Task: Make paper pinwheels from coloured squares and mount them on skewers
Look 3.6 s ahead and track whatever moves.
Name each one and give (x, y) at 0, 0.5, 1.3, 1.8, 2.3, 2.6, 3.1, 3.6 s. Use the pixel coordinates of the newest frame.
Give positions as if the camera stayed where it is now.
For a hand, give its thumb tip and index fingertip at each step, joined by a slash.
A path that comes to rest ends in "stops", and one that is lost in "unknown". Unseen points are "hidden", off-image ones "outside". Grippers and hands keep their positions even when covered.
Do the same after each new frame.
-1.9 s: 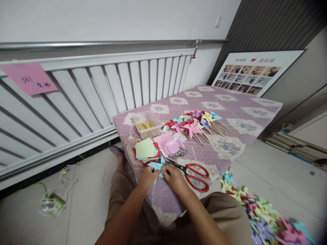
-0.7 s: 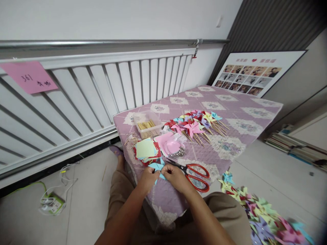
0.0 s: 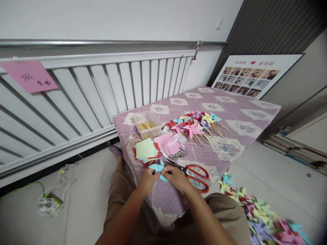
right hand: (162, 173)/(163, 176) (163, 172)/(164, 174) (162, 173)/(160, 170) (161, 173)/(160, 170) (162, 171)/(160, 169) stops

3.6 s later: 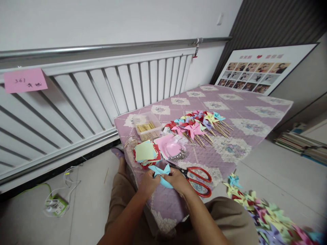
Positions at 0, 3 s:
right hand: (160, 174)/(160, 175) (177, 170)/(171, 170)

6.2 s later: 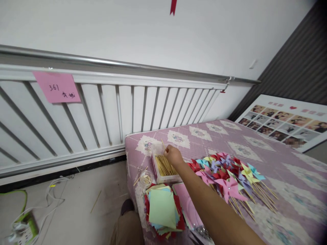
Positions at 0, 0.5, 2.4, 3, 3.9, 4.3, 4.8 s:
wooden skewer: (165, 150) (213, 211) outside outside outside outside outside
right hand: (166, 151)/(166, 152) (212, 215)/(205, 214) outside outside outside outside outside

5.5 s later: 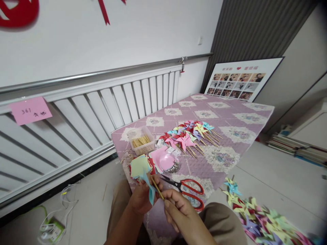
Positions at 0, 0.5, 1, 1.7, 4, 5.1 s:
light blue paper pinwheel: (148, 185) (149, 185) (150, 185) (151, 185) (203, 149) (196, 139)
wooden skewer: (162, 197) (162, 198) (162, 198) (161, 200) (208, 166) (203, 149)
right hand: (163, 196)/(159, 201) (161, 194)/(158, 202) (162, 195)/(157, 201) (160, 201)/(156, 204) (211, 173)/(210, 177) (209, 153)/(206, 153)

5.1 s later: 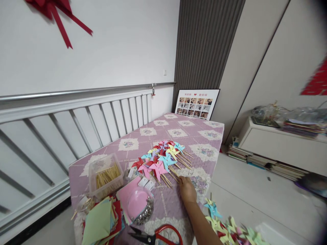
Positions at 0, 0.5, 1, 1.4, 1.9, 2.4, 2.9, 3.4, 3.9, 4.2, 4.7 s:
right hand: (180, 178)/(178, 178) (182, 178)/(182, 176) (183, 184)/(183, 183) (150, 222)/(151, 216) outside outside outside stops

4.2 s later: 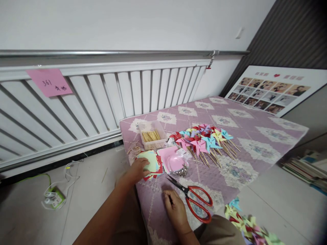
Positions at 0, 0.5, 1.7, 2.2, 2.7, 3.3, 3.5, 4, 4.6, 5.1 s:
left hand: (149, 172)/(150, 165) (148, 170)/(150, 165) (146, 163)/(148, 162) (147, 161)/(146, 166) (142, 157)/(144, 157) (143, 158)/(144, 157) (144, 160)/(145, 155) (146, 164)/(149, 162) (147, 160)/(147, 162) (143, 156)/(144, 157)

